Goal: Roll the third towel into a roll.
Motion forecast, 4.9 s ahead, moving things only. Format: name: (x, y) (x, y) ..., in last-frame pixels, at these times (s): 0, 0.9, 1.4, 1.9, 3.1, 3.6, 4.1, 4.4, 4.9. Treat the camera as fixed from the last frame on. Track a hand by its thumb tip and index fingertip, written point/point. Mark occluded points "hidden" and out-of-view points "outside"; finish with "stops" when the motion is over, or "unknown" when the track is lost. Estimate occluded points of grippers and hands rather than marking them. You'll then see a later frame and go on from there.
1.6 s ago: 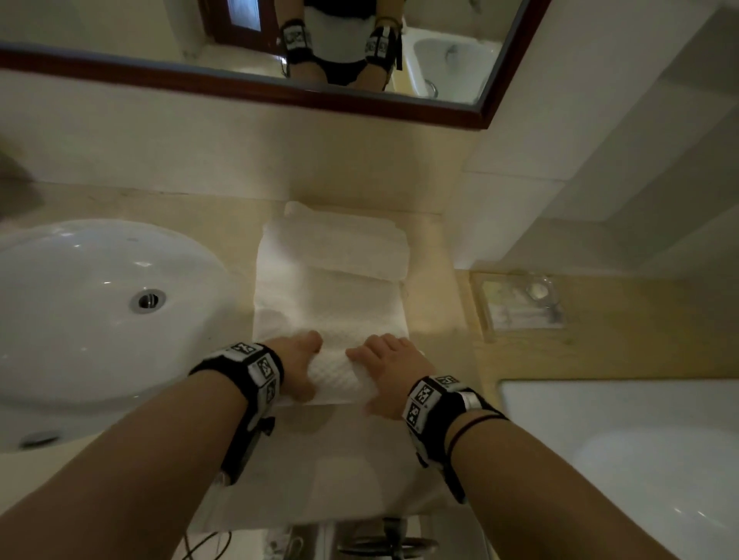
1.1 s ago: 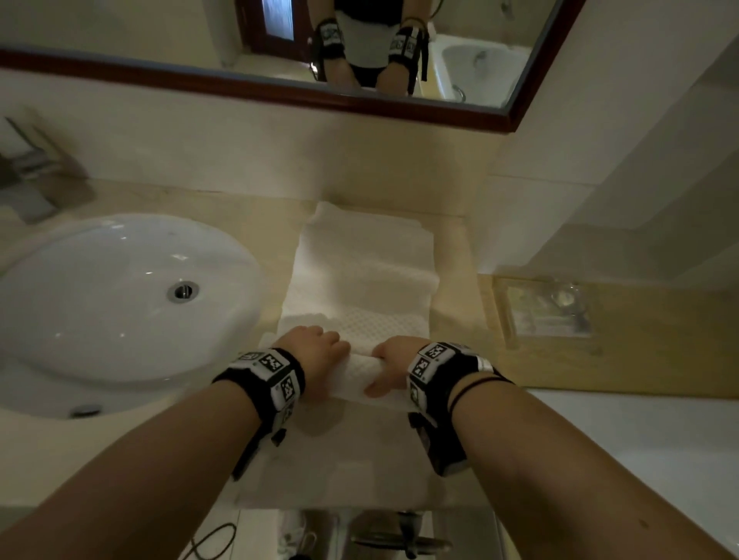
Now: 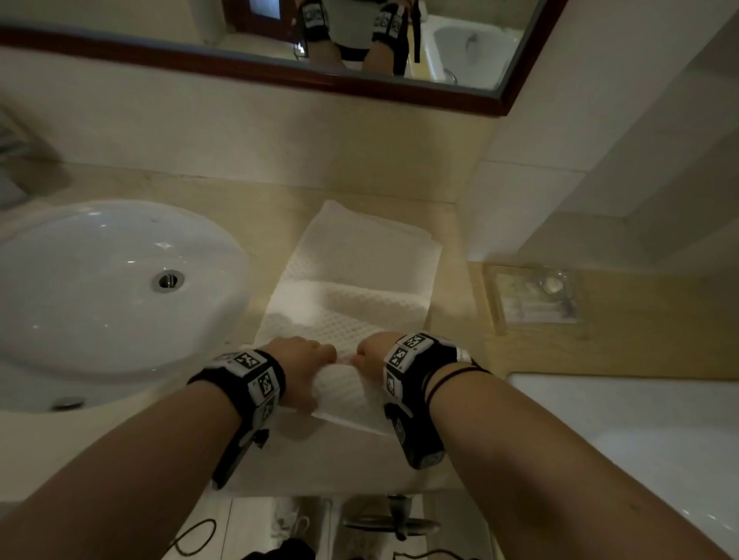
white textured towel: (352, 314) (361, 336) (359, 335) (370, 309) (376, 59) (355, 260) (340, 369) (336, 379) (342, 345)
left hand: (316, 408)/(332, 365) (333, 439)/(354, 408) (335, 430)/(356, 399) (356, 386)/(364, 363) outside (324, 310)/(332, 253) (315, 482)/(332, 407) (308, 487)/(326, 411) (312, 408)/(311, 364)
right hand: (353, 374)/(363, 368) (366, 311)/(381, 275) (364, 275)/(364, 259) (413, 415)/(382, 354) outside (393, 303)/(383, 253) (405, 482)/(384, 419) (391, 458)/(377, 417) (364, 451)/(346, 380)

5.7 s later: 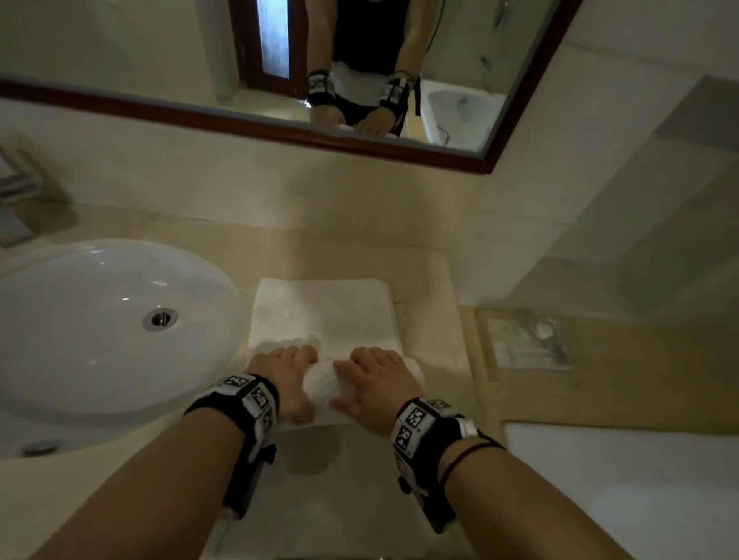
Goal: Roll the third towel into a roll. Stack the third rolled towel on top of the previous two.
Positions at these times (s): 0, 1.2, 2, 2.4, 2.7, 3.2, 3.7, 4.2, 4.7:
white textured towel: (327, 346) (327, 327) (321, 295) (317, 292) (321, 290) (305, 322) (180, 371) outside outside
left hand: (315, 411)/(317, 361) (322, 356)/(329, 315) (294, 308)/(308, 270) (296, 311)/(311, 253) (290, 305)/(313, 258) (269, 345)/(305, 282) (109, 415)/(136, 301) outside outside
right hand: (331, 401)/(336, 362) (340, 375)/(339, 323) (332, 327)/(336, 269) (336, 315)/(336, 280) (336, 307)/(337, 256) (337, 342)/(329, 294) (229, 380)/(202, 299) outside outside

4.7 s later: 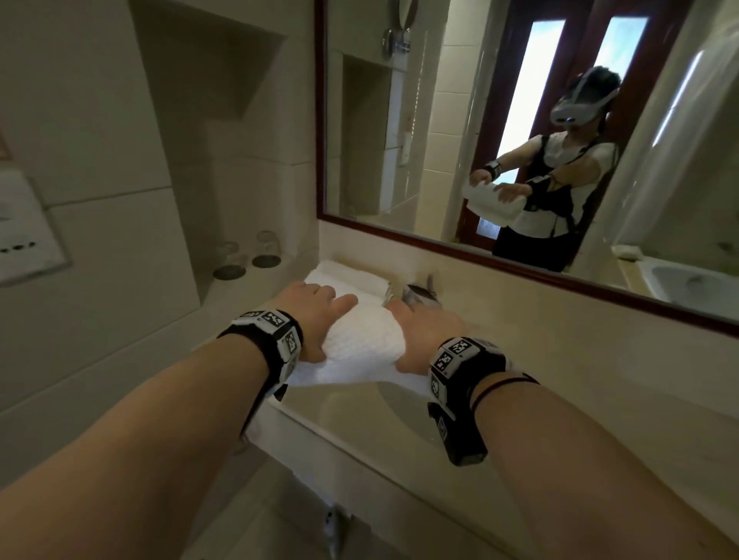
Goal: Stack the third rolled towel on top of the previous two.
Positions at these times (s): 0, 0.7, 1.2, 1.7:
white textured towel: (363, 343) (325, 292) (318, 316) (312, 323)
left hand: (327, 352)/(354, 293) (307, 292)/(327, 256) (294, 324)/(307, 305) (292, 328)/(318, 303)
right hand: (393, 357)/(387, 304) (346, 299)/(346, 262) (330, 322)/(331, 312) (323, 334)/(326, 311)

